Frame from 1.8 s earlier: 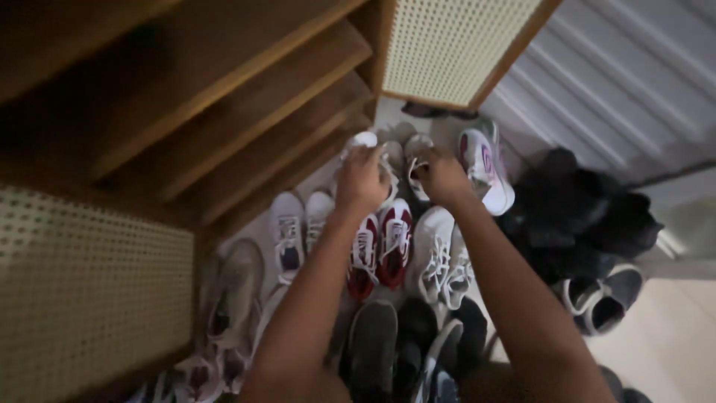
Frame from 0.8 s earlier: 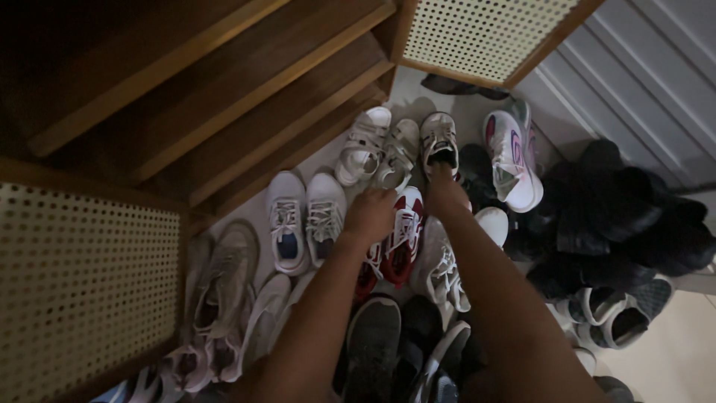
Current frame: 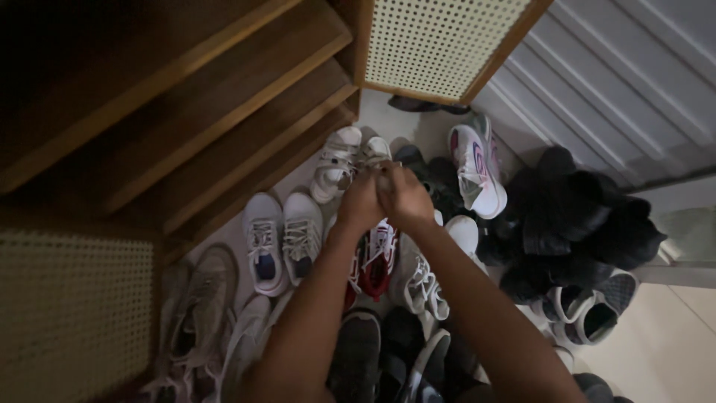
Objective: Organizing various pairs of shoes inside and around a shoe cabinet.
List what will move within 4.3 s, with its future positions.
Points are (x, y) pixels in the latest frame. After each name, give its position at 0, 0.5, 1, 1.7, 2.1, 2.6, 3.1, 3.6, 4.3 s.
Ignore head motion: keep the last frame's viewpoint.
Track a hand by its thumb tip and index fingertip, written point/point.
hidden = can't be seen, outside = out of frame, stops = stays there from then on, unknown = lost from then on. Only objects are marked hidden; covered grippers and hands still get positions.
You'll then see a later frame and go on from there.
white sneaker with navy and red stripes: (384, 179) (297, 187) hidden hidden hidden hidden hidden hidden hidden
left hand: (394, 193)/(386, 170) (340, 178)/(317, 150) (228, 106)/(116, 39) (107, 6)/outside outside outside outside outside outside
right hand: (378, 189)/(382, 167) (331, 162)/(332, 146) (304, 78)/(296, 59) (147, 23)/outside outside (186, 7)/outside outside outside outside

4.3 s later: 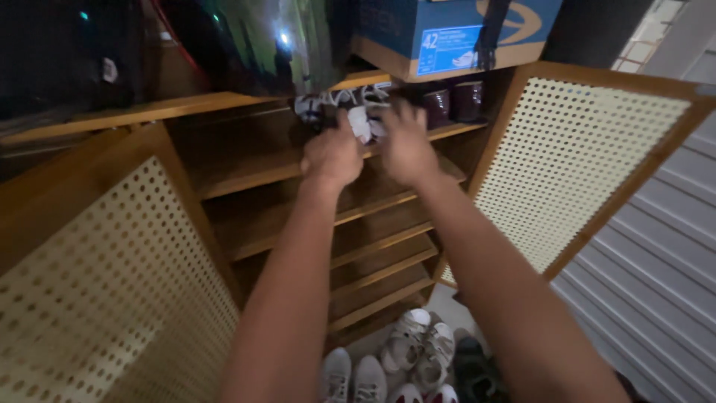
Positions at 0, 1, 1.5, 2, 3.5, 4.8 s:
white sneaker with navy and red stripes: (341, 115) hidden hidden hidden hidden (318, 117)
white strappy sandal: (435, 355) (435, 355) (435, 355) (435, 355) (429, 324) (367, 288)
left hand: (362, 140)/(343, 120) (434, 316)/(437, 296) (415, 349)/(420, 341) (416, 366)/(417, 361) (425, 350)/(417, 316) (353, 330)/(360, 302)
right hand: (383, 140)/(372, 111) (471, 314)/(471, 296) (464, 375)/(465, 363) (433, 376)/(430, 364) (436, 329)/(433, 310) (367, 336)/(376, 301)

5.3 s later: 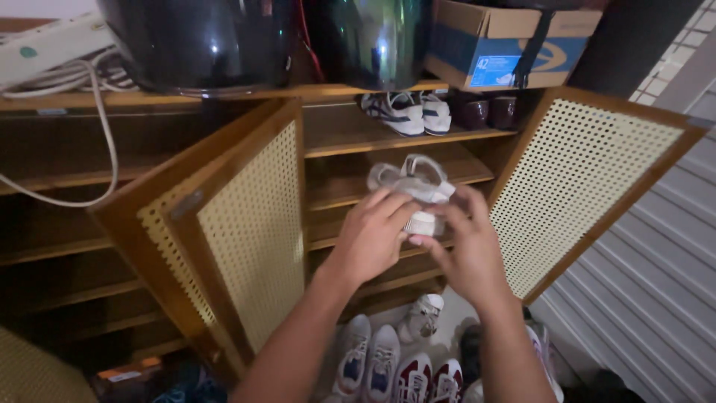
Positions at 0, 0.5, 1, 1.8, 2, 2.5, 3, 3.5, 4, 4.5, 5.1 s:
white strappy sandal: (414, 196) (384, 139) (376, 123) (367, 113) (376, 117) hidden hidden hidden hidden hidden hidden
white strappy sandal: (422, 318) (422, 318) (422, 318) (422, 318) (422, 318) (422, 318) (422, 318) (422, 318) (425, 302) (445, 305) (440, 278)
left hand: (406, 237)/(415, 210) (381, 177)/(390, 156) (368, 150)/(376, 125) (372, 147)/(369, 120) (378, 147)/(377, 125) (421, 290)/(425, 285) (415, 345)/(418, 337) (420, 335)/(421, 316) (417, 333)/(419, 322) (446, 313)/(446, 307) (433, 293)/(438, 271)
right hand: (416, 243)/(430, 210) (390, 184)/(401, 156) (380, 155)/(383, 126) (382, 140)/(384, 119) (389, 158)/(391, 131) (446, 299)/(444, 288) (439, 359)/(439, 354) (441, 360)/(438, 345) (443, 362)/(442, 344) (446, 342)/(445, 317) (442, 294)/(445, 272)

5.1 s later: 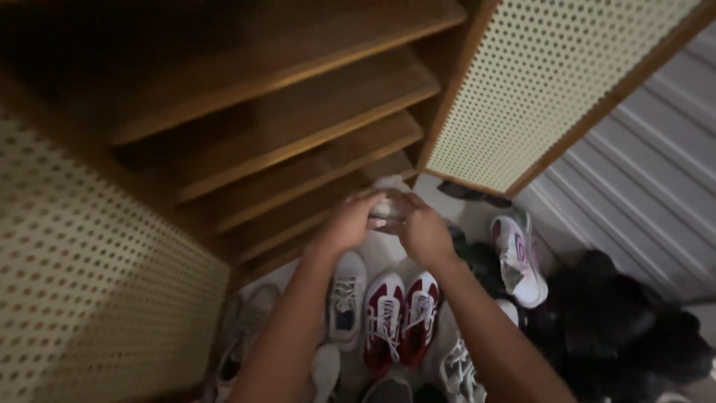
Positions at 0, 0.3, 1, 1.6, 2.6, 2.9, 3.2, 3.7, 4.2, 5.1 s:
white strappy sandal: (389, 201) (356, 178) (151, 143) (17, 8) outside outside outside outside hidden hidden
left hand: (381, 222)/(384, 194) (354, 206)/(359, 174) (204, 213)/(195, 161) (130, 120)/(115, 58) (120, 23)/outside (140, 27)/outside (145, 27)/outside (164, 58)/(125, 9) (357, 240)/(357, 233) (426, 293)/(423, 292)
right hand: (390, 224)/(390, 196) (371, 209)/(362, 169) (283, 209)/(254, 153) (173, 102)/(110, 46) (155, 21)/outside (170, 13)/outside (176, 17)/outside (218, 104)/(228, 47) (378, 253)/(372, 237) (431, 302)/(427, 295)

